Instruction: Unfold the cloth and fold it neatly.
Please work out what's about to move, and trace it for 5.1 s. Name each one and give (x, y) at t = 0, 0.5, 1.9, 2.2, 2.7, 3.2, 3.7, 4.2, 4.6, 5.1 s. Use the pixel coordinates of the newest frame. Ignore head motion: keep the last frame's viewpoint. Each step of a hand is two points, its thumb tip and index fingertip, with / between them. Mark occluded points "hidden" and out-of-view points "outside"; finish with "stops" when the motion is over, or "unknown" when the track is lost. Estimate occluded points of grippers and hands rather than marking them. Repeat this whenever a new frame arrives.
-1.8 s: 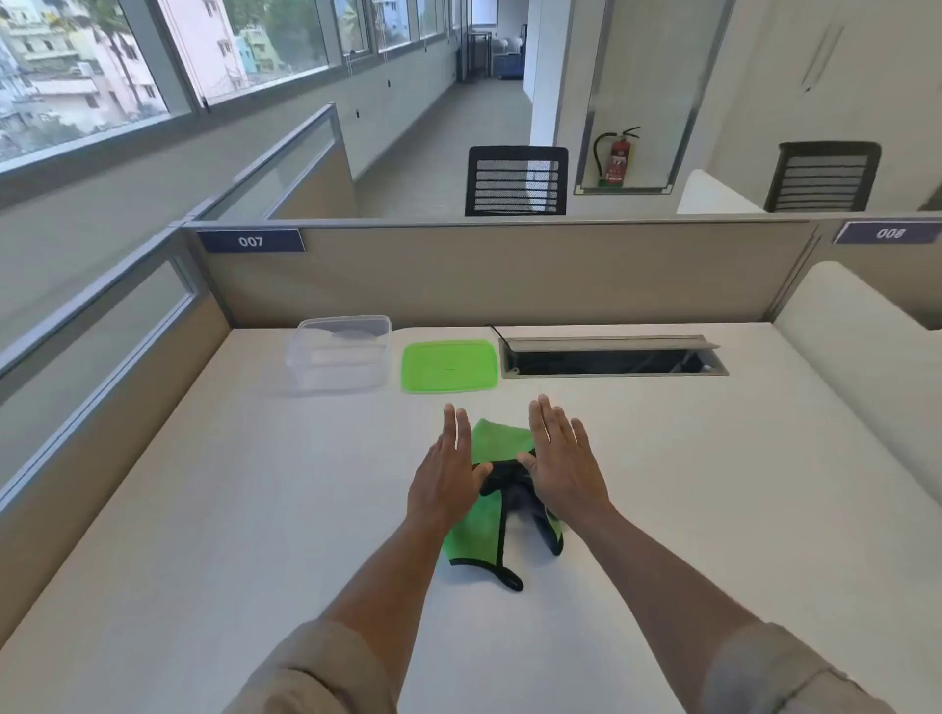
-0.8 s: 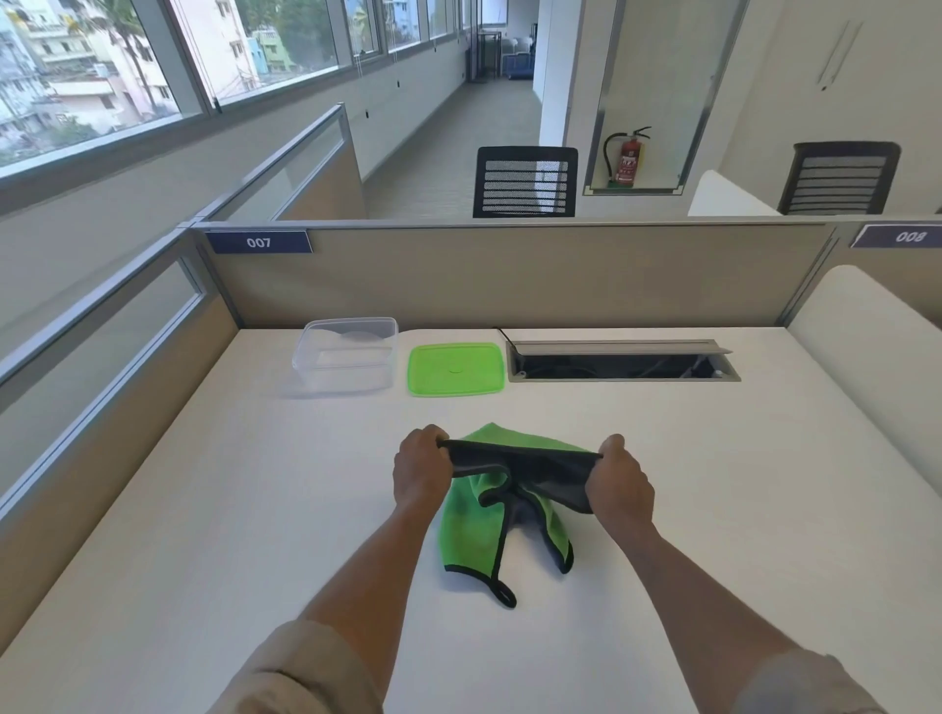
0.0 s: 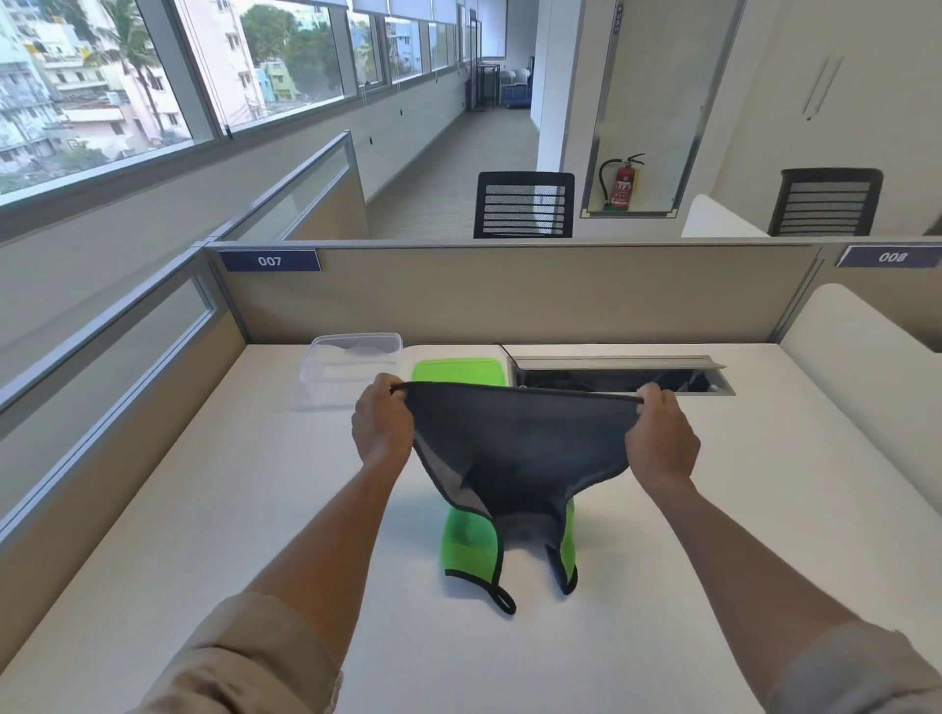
green and dark grey cloth: (518, 464) (514, 451) (494, 435) (494, 453) (495, 467) (496, 467) (500, 471) (495, 465) (485, 461) (511, 450)
left hand: (392, 393)/(402, 389) (394, 370)/(402, 365) (383, 374)/(394, 357) (387, 408)/(397, 396) (398, 525)/(402, 521) (415, 507)/(400, 520) (401, 446)/(392, 433) (401, 448)/(393, 446) (397, 432)/(392, 429) (459, 386)/(450, 385)
right hand: (656, 422)/(645, 407) (666, 392)/(649, 370) (625, 371)/(611, 364) (612, 397)/(596, 391) (618, 491)/(605, 490) (598, 507)/(603, 496) (407, 500)/(428, 493) (400, 556)/(399, 529) (415, 505)/(412, 490) (466, 467)/(462, 458)

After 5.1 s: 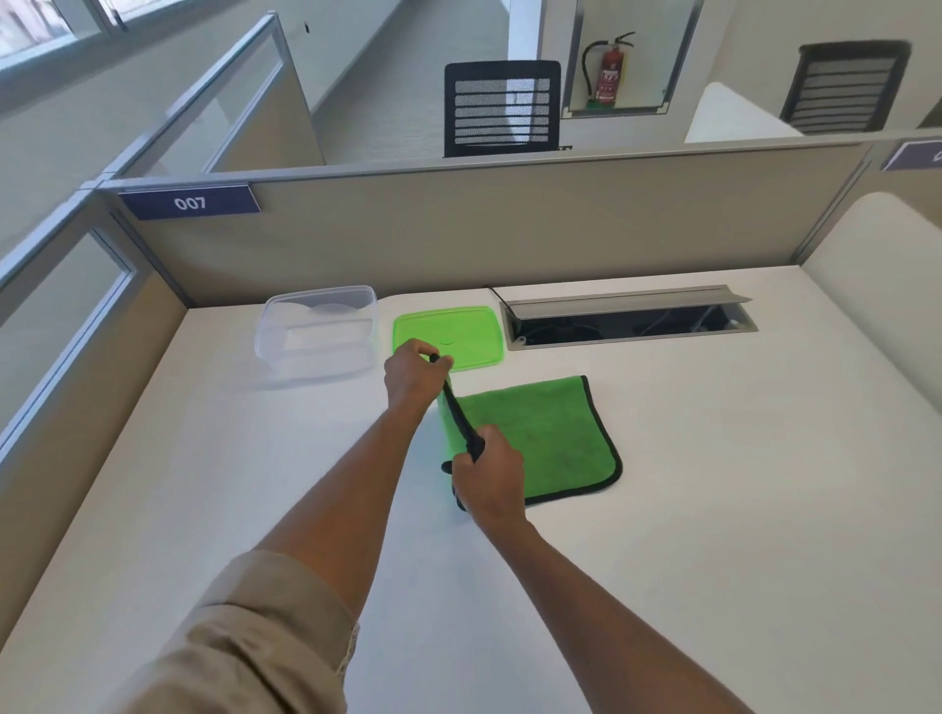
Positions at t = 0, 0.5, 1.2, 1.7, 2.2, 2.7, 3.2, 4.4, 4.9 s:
green and dark grey cloth: (527, 437) (559, 438) (548, 422) (558, 430) (559, 430) (559, 434) (555, 449) (553, 458) (552, 444)
left hand: (455, 356)/(444, 356) (565, 360)/(555, 355) (604, 401)/(599, 386) (549, 501)/(537, 461) (520, 493)/(531, 480) (510, 504)/(526, 488) (507, 486)/(517, 482) (501, 471)/(497, 475) (493, 440)/(481, 459)
right hand: (474, 461)/(469, 452) (604, 452)/(596, 440) (624, 467)/(616, 437) (591, 496)/(581, 448) (600, 493)/(581, 450) (607, 495)/(582, 459) (603, 524)/(584, 502) (607, 495)/(606, 488) (596, 419)/(603, 416)

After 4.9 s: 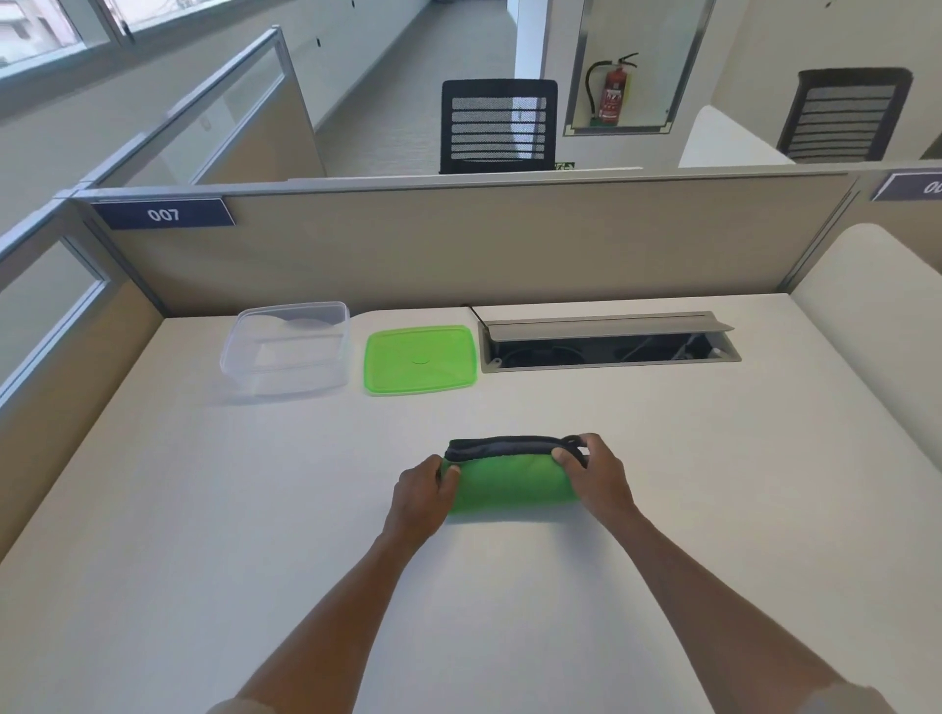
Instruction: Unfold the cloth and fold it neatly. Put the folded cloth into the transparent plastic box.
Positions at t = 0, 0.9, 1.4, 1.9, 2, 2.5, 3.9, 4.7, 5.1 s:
green and dark grey cloth: (511, 476) (509, 471) (491, 467) (441, 468) (418, 464) (326, 396) (295, 341) (288, 338) (277, 335)
left hand: (450, 469)/(436, 489) (461, 448)/(449, 480) (438, 444)/(449, 448) (368, 447)/(383, 461) (348, 447)/(364, 462) (254, 373)/(247, 405) (247, 341)/(237, 338) (300, 349)/(304, 356) (301, 315)/(304, 320)
right hand: (558, 451)/(567, 447) (559, 447)/(577, 457) (548, 440)/(552, 462) (488, 449)/(491, 453) (470, 446)/(471, 449) (372, 376)/(376, 375) (325, 314)/(325, 315) (325, 340)/(316, 345) (359, 322)/(348, 308)

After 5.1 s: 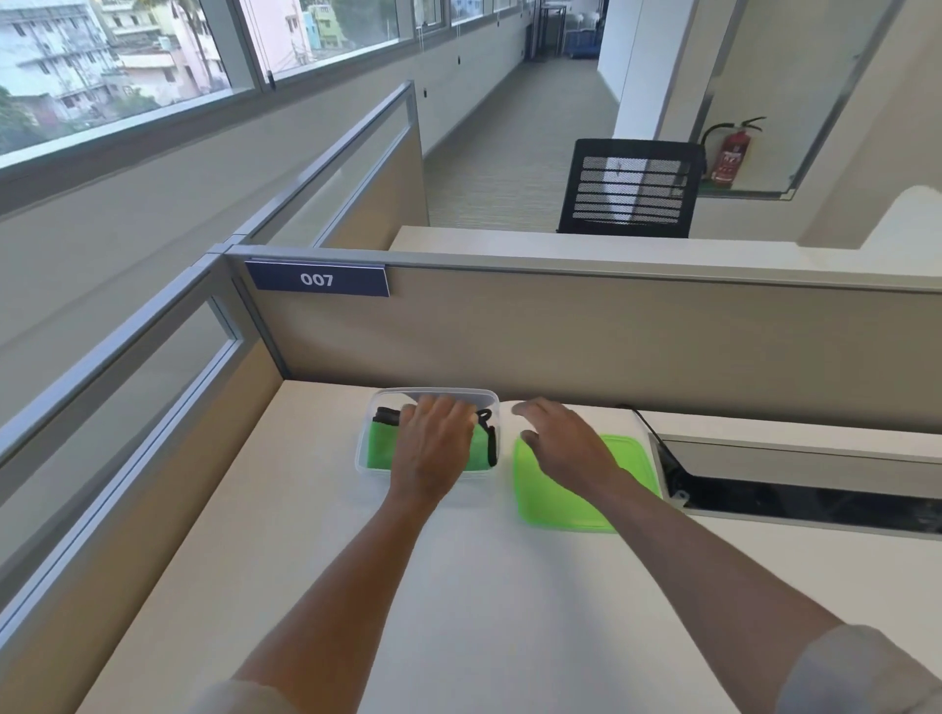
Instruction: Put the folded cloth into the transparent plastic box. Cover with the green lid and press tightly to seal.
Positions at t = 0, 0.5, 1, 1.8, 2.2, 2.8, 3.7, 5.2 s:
green plastic lid: (583, 486) (586, 482) (602, 491) (544, 410) (441, 416) (440, 428) stops
left hand: (469, 425)/(472, 430) (545, 532)/(553, 516) (523, 528)/(549, 521) (468, 441)/(443, 395) (379, 427)/(356, 394) (385, 427)/(362, 405) (384, 435)/(362, 400) (419, 418)/(399, 381)
right hand: (535, 438)/(521, 416) (670, 547)/(652, 512) (691, 545)/(671, 502) (628, 409)/(646, 406) (502, 418)/(515, 404) (493, 429)/(501, 402) (494, 432)/(500, 398) (462, 420)/(485, 387)

